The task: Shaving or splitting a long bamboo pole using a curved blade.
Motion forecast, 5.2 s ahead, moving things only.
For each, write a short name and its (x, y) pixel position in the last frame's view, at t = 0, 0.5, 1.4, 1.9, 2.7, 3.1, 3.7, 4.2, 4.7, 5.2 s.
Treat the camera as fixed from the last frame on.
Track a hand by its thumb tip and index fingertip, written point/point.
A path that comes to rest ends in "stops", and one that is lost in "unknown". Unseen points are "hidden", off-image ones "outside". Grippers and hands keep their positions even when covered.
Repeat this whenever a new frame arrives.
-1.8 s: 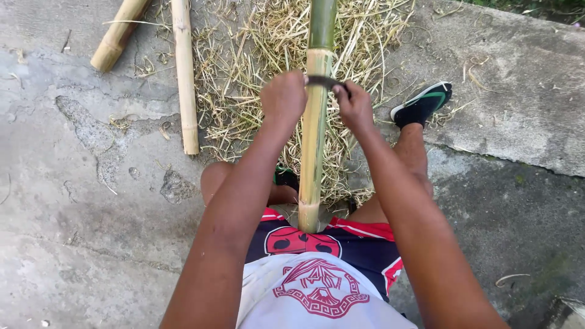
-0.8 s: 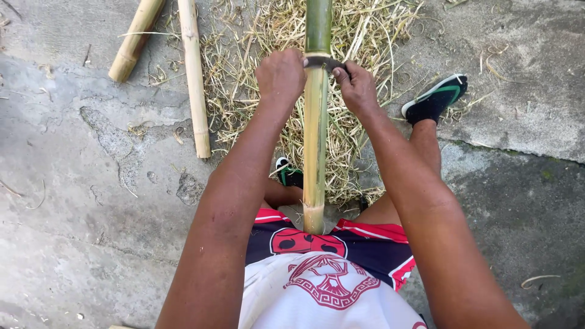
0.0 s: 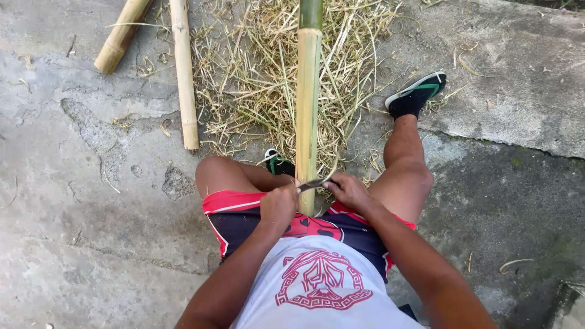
curved dark blade: (315, 184) (354, 109) (318, 62) (325, 5) (326, 178) (334, 69) (328, 142) (330, 117) (329, 168) (331, 103)
long green partly shaved bamboo pole: (307, 106) (305, 103) (318, 90) stops
left hand: (295, 189)/(291, 196) (329, 136)/(297, 122) (313, 97)/(294, 76) (299, 5)/(301, 11) (302, 174)/(302, 177) (309, 72)/(309, 81) (305, 140)/(306, 142) (309, 117)/(308, 120) (308, 168)/(308, 168) (315, 100)/(311, 102)
right hand: (325, 181)/(330, 182) (363, 129)/(356, 140) (336, 67)/(343, 79) (336, 6)/(345, 22) (338, 177)/(349, 181) (344, 71)/(357, 80) (338, 145)/(350, 150) (339, 122)/(353, 128) (340, 171)/(352, 174) (341, 109)/(351, 116)

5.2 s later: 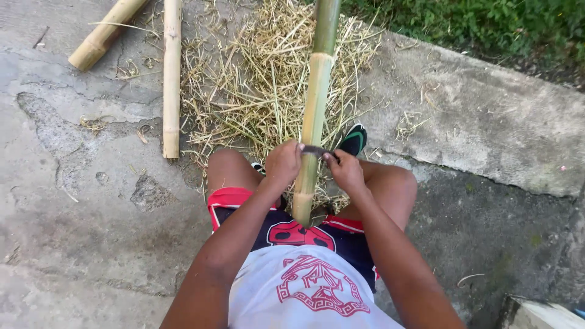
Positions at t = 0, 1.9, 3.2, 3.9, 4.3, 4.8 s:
curved dark blade: (317, 151) outside (323, 2) (312, 82) (322, 9) outside
left hand: (303, 147)/(299, 148) outside outside/(296, 1) (296, 76)/(291, 74) (306, 0)/(300, 8) unknown
right hand: (325, 156)/(333, 164) outside (327, 4)/(335, 21) (320, 86)/(329, 96) (333, 14)/(339, 30) outside

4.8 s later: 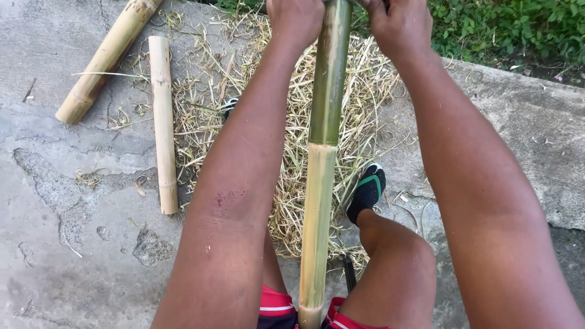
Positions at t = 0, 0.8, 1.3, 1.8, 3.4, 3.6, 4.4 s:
curved dark blade: (339, 74) (339, 30) (342, 127) (342, 122) hidden hidden (343, 117)
right hand: outside/(371, 4) (354, 38)/(364, 51) (355, 134)/(362, 143) (356, 132)/(364, 145) (385, 17)/(388, 26) (387, 15)/(391, 26) (355, 120)/(367, 133)

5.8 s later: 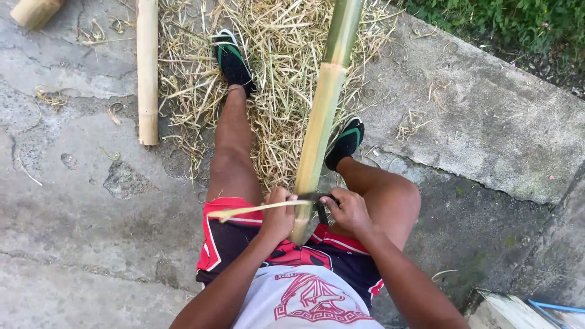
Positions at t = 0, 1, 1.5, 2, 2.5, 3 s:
curved dark blade: (314, 197) hidden hidden hidden (346, 28) (346, 33)
right hand: (322, 198)/(333, 200) outside unknown

